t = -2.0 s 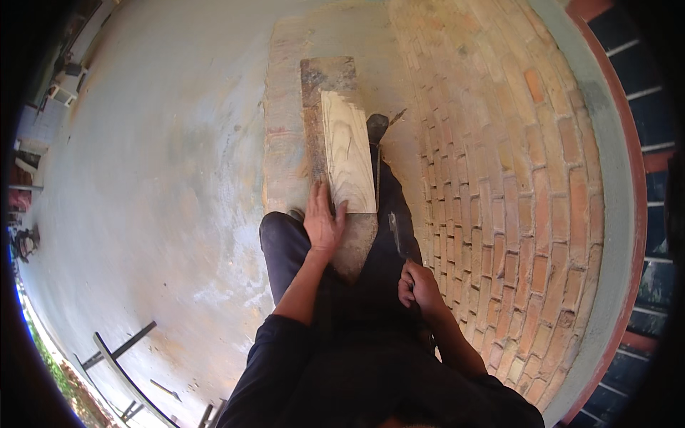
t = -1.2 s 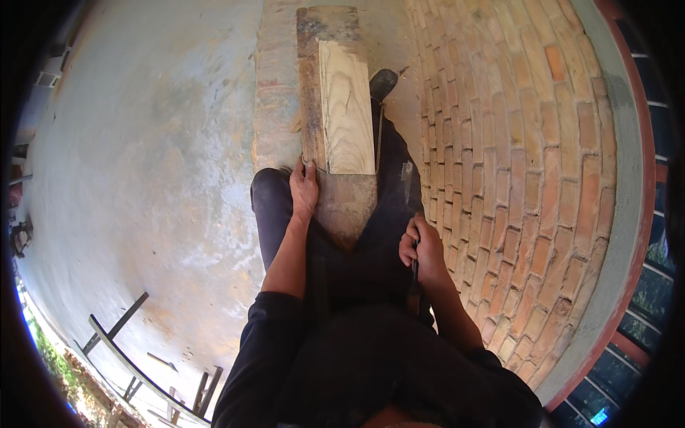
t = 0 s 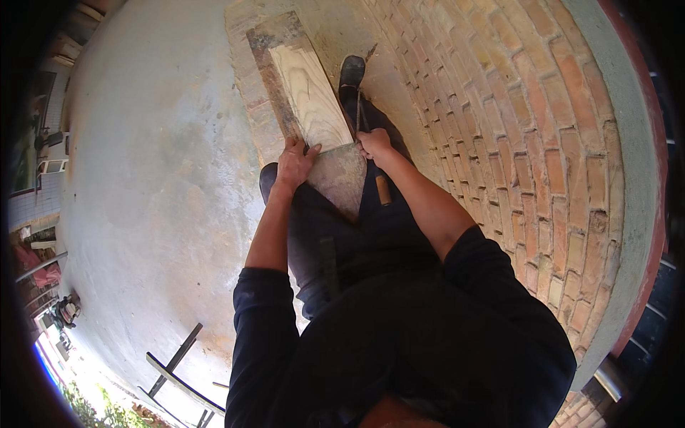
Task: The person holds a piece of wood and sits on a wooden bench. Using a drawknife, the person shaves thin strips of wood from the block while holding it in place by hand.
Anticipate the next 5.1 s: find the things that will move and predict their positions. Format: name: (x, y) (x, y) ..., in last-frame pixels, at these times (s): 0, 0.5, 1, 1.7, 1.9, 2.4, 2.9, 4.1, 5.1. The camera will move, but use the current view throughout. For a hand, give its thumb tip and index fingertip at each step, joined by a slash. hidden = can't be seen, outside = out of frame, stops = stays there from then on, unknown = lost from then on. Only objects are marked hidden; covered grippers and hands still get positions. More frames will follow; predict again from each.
long metal shaving tool with wooden handle: (372, 150) (370, 149) (373, 155) (325, 115) (304, 101) (296, 91) (288, 82) (289, 84) (291, 100)
left hand: (318, 147)/(306, 145) (319, 149)/(305, 147) (322, 152)/(306, 155) (340, 158)/(354, 165) (319, 137)/(329, 142) (307, 115)/(322, 120) (297, 95)/(306, 104) (299, 98)/(309, 106) (306, 118)/(310, 125)
right hand: (356, 132)/(359, 139) (359, 132)/(362, 140) (361, 140)/(364, 145) (323, 112)/(321, 128) (300, 98)/(301, 116) (287, 73)/(291, 93) (282, 62)/(290, 81) (281, 64)/(292, 79) (286, 83)/(292, 101)

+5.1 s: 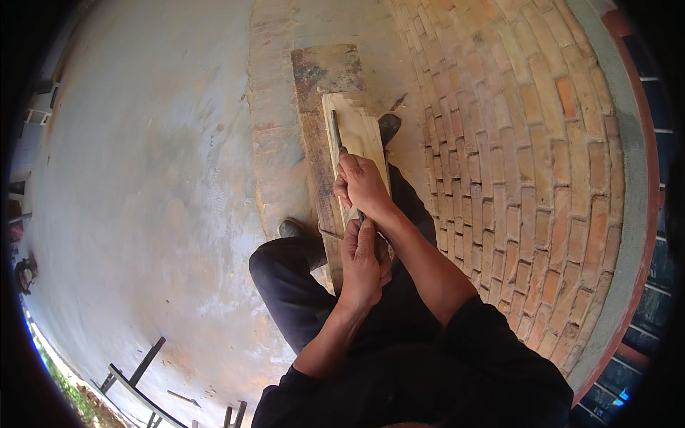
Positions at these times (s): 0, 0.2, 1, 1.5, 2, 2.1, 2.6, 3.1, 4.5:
long metal shaving tool with wooden handle: (349, 186) (349, 184) (351, 178) (343, 154) (351, 167) (345, 152) (356, 179) (348, 174) (352, 179)
left hand: (368, 222)/(373, 232) (366, 221)/(373, 229) (360, 210)/(374, 217) (351, 186)/(366, 197) (360, 200)/(374, 211) (356, 192)/(370, 202) (365, 212)/(380, 218) (358, 209)/(374, 220) (363, 220)/(377, 229)
right hand: (342, 155)/(343, 180) (343, 146)/(346, 173) (342, 138)/(348, 163) (335, 121)/(340, 145) (343, 130)/(345, 156) (338, 119)/(345, 145) (344, 140)/(353, 168) (342, 138)/(349, 166) (343, 148)/(353, 175)

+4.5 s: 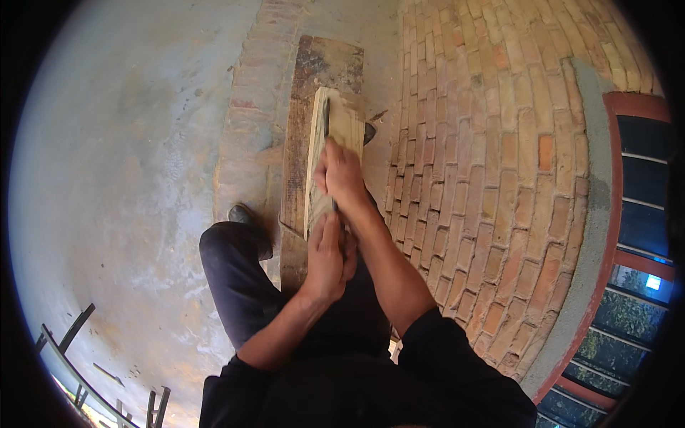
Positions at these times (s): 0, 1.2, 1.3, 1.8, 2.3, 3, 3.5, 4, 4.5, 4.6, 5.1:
long metal shaving tool with wooden handle: (331, 177) (335, 139) (329, 171) (334, 147) (330, 175) (333, 197) (332, 173) (330, 206) (334, 187) (333, 176) (330, 204)
left hand: (333, 220)/(345, 232) (344, 183)/(349, 201) (340, 205)/(347, 222) (342, 185)/(348, 201) (341, 205)/(347, 222) (347, 231)/(351, 245) (338, 216)/(346, 230) (339, 244)/(347, 255) (337, 224)/(351, 243) (334, 214)/(347, 233) (336, 231)/(349, 247)
right hand: (329, 143)/(331, 173) (333, 108)/(331, 137) (328, 128)/(329, 156) (331, 113)/(331, 142) (329, 131)/(327, 159) (334, 151)/(336, 183) (328, 141)/(330, 171) (329, 166)/(331, 198) (330, 146)/(336, 176) (330, 134)/(335, 166) (329, 154)/(331, 188)

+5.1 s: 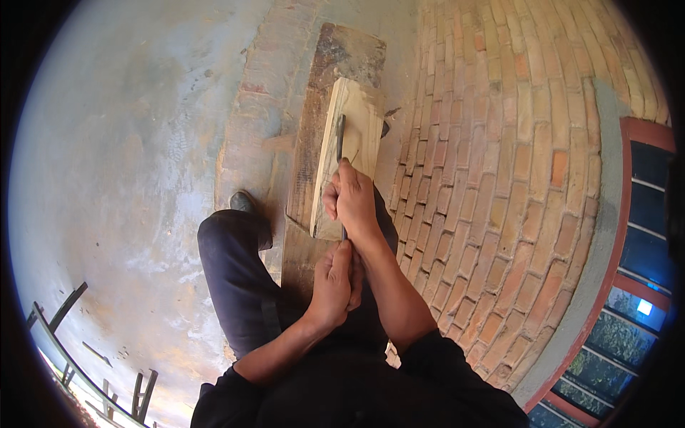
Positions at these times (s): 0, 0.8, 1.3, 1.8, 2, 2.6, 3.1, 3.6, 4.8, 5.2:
long metal shaving tool with wooden handle: (342, 201) (343, 183) (339, 213) (341, 192) (338, 209) (335, 226) (340, 226) (343, 187) (332, 223) (345, 153)
left hand: (346, 230)/(358, 248) (344, 231)/(357, 253) (340, 251)/(352, 272) (343, 240)/(354, 259) (341, 249)/(351, 266) (337, 263)/(349, 282) (340, 266)/(355, 279) (351, 236)/(357, 251) (341, 258)/(348, 274) (351, 199)/(354, 221)
right hand: (345, 148)/(344, 184) (346, 145)/(346, 182) (341, 169)/(341, 199) (343, 158)/(345, 193) (342, 162)/(340, 199) (338, 179)/(337, 213) (342, 179)/(339, 211) (343, 146)/(344, 177) (337, 177)/(329, 213) (341, 118)/(341, 146)

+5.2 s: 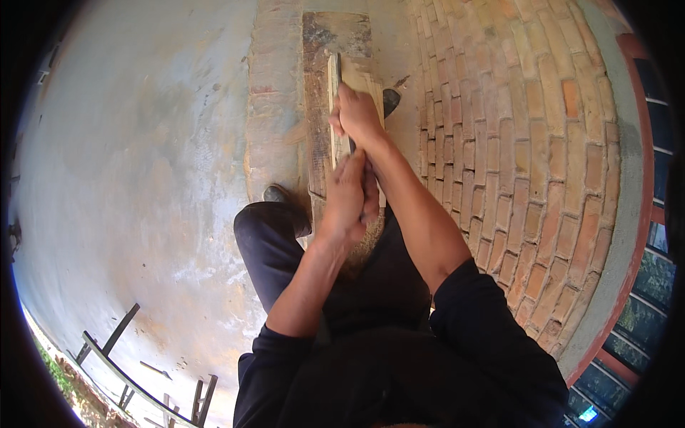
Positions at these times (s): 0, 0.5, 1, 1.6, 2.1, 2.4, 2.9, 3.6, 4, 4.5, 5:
long metal shaving tool with wooden handle: (346, 121) (354, 149) (347, 106) (360, 131) (351, 140) (351, 126) (354, 121) (350, 111) (352, 126) (353, 157) (352, 138)
left hand: (359, 161)/(366, 181) (370, 176)/(379, 189) (363, 148)/(372, 167) (384, 151)/(394, 168) (361, 166)/(375, 185) (367, 157)/(380, 174) (360, 145)/(376, 164) (360, 142)/(376, 159) (362, 163)/(379, 181) (361, 187)/(379, 204) (359, 180)/(378, 199)
right hand: (337, 92)/(343, 117) (346, 107)/(348, 131) (341, 80)/(343, 105) (350, 89)/(356, 113) (344, 97)/(349, 123) (346, 88)/(351, 113) (346, 81)/(348, 104) (344, 77)/(344, 100) (347, 96)/(349, 121) (343, 116)/(348, 146) (345, 109)/(352, 137)

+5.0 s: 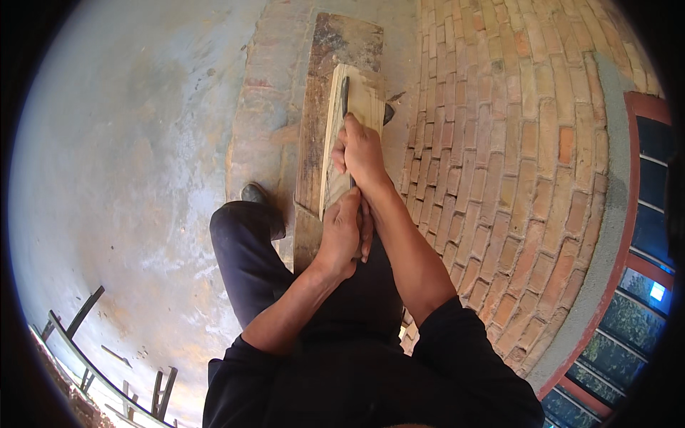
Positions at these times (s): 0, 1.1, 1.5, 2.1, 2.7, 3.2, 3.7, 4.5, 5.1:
long metal shaving tool with wooden handle: (349, 154) (348, 124) (352, 144) (346, 173) (347, 163) (347, 213) (346, 212) (344, 190) (346, 206)
left hand: (351, 199)/(367, 220) (353, 161)/(365, 184) (358, 174)/(371, 198) (352, 200)/(368, 220) (350, 207)/(366, 229) (351, 246)/(365, 267) (349, 250)/(364, 271) (348, 230)/(361, 253) (349, 237)/(363, 259)
right hand: (347, 122)/(349, 153) (348, 86)/(349, 112) (350, 100)/(348, 129) (346, 129)/(348, 162) (348, 128)/(351, 164) (346, 168)/(351, 202) (347, 173)/(345, 206) (345, 155)/(349, 189) (345, 163)/(347, 197)

